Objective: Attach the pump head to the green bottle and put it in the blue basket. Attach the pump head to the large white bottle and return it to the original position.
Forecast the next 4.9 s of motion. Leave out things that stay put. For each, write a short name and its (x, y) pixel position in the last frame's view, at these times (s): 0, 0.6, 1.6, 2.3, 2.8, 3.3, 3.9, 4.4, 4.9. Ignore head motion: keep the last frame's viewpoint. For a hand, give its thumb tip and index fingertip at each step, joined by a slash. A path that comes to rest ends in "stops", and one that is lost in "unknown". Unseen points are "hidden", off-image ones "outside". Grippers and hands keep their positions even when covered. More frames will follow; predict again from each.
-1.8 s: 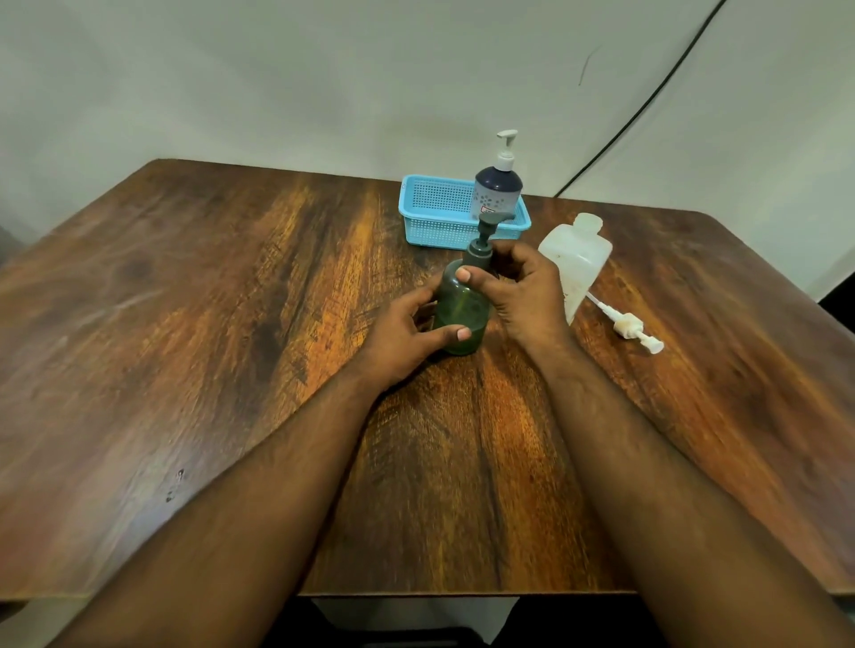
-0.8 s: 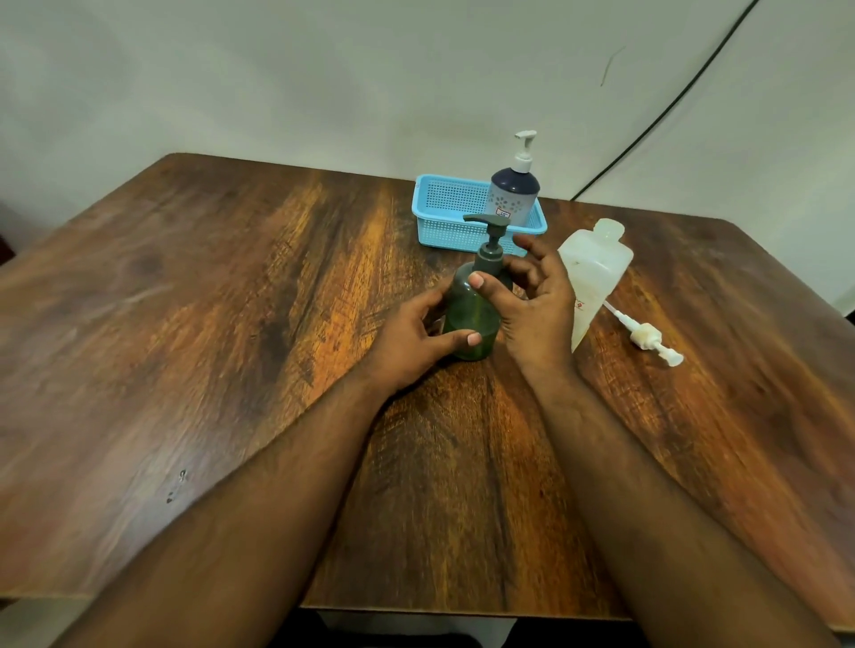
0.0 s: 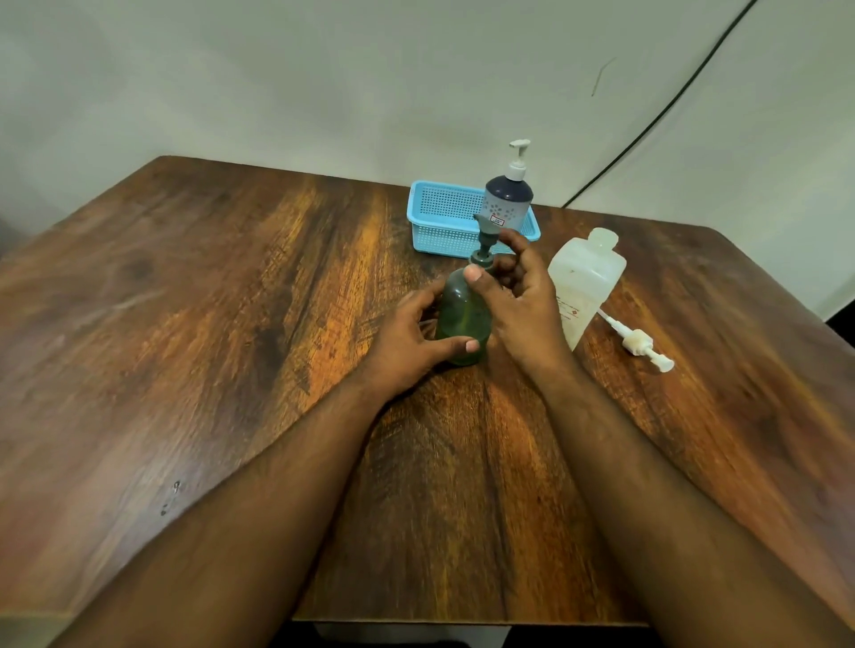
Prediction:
green bottle: (464, 318) (465, 319) (455, 325) (457, 318) (449, 170) (446, 202) stops
dark green pump head: (485, 249) (482, 252) (482, 256) (475, 244) (474, 95) (460, 150) (457, 158) stops
left hand: (476, 344)/(454, 276) (473, 348)/(453, 283) (464, 349)/(450, 290) (409, 352)/(413, 287) (415, 335)/(431, 271) (408, 336)/(426, 281) (416, 332)/(436, 266) (495, 353)/(491, 317) (611, 334)/(521, 263)
right hand: (468, 270)/(487, 235) (463, 278)/(458, 242) (454, 267)/(452, 253) (423, 287)/(457, 246) (423, 133)/(465, 109) (425, 180)/(458, 156) (431, 166)/(457, 174) (523, 361)/(538, 343) (617, 352)/(665, 329)

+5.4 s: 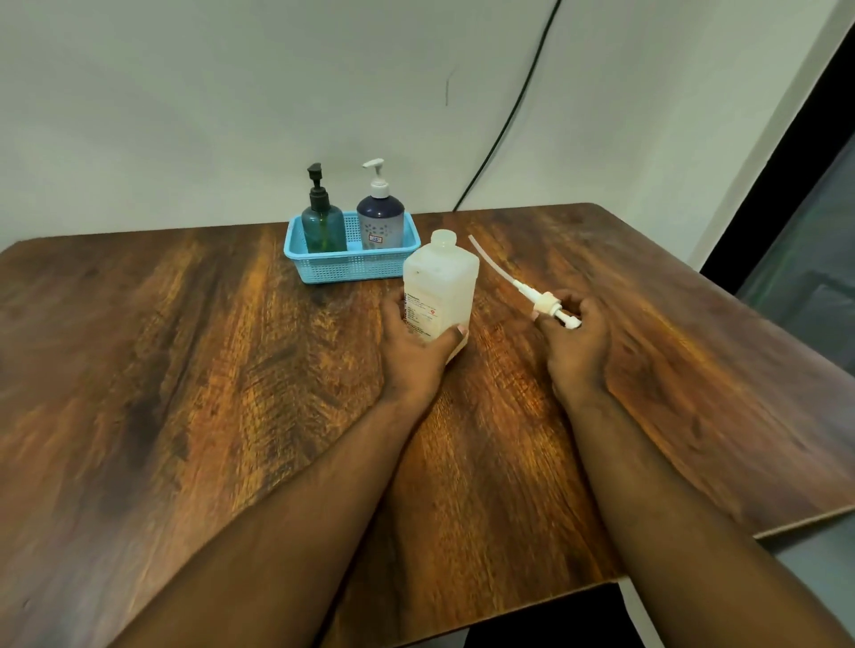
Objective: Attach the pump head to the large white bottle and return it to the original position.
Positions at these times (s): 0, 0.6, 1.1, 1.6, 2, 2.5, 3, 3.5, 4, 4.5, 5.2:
large white bottle: (440, 294) (397, 305) (398, 310) (398, 315) (392, 313) (385, 312) (387, 306) (382, 309) stops
white pump head: (546, 305) (548, 153) (546, 97) (474, 146) (415, 222) (416, 233) (417, 227) (414, 231) (411, 224) (419, 230) (417, 236)
left hand: (463, 323)/(407, 287) (409, 346)/(384, 291) (412, 343)/(384, 290) (417, 341)/(392, 297) stops
right hand: (538, 313)/(552, 294) (523, 160)/(560, 143) (540, 72)/(526, 101) (448, 143)/(451, 164) (391, 224)/(396, 235) (390, 249)/(413, 226) (414, 240)/(405, 210) (397, 248)/(421, 223) (404, 232)/(407, 200) (424, 242)/(418, 212) (387, 255)/(413, 230)

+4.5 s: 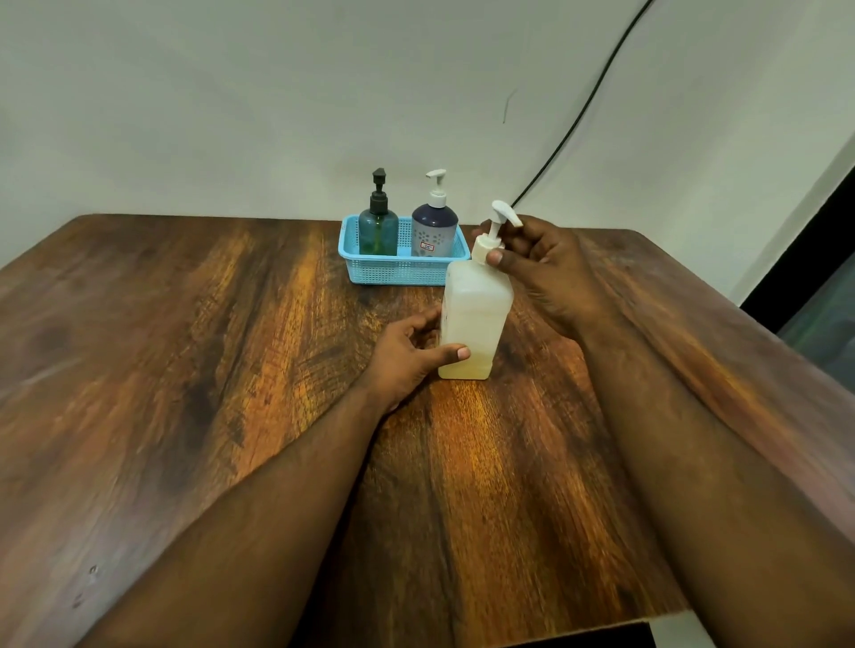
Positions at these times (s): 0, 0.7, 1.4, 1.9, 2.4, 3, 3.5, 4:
large white bottle: (473, 318) (471, 320) (471, 315) (474, 316) (473, 317) (470, 318) (477, 317) (625, 228)
white pump head: (488, 244) (485, 250) (480, 247) (486, 244) (487, 250) (479, 250) (486, 249) (645, 172)
left hand: (465, 357)/(444, 312) (467, 357)/(446, 310) (466, 355)/(442, 308) (467, 356)/(444, 309) (466, 359)/(443, 313) (466, 362)/(441, 314) (464, 355)/(453, 315) (586, 273)/(571, 238)
right hand: (493, 257)/(489, 226) (456, 266)/(481, 243) (474, 255)/(472, 239) (471, 250)/(472, 238) (478, 263)/(478, 232) (478, 262)/(476, 239) (479, 313)/(515, 265) (610, 244)/(649, 219)

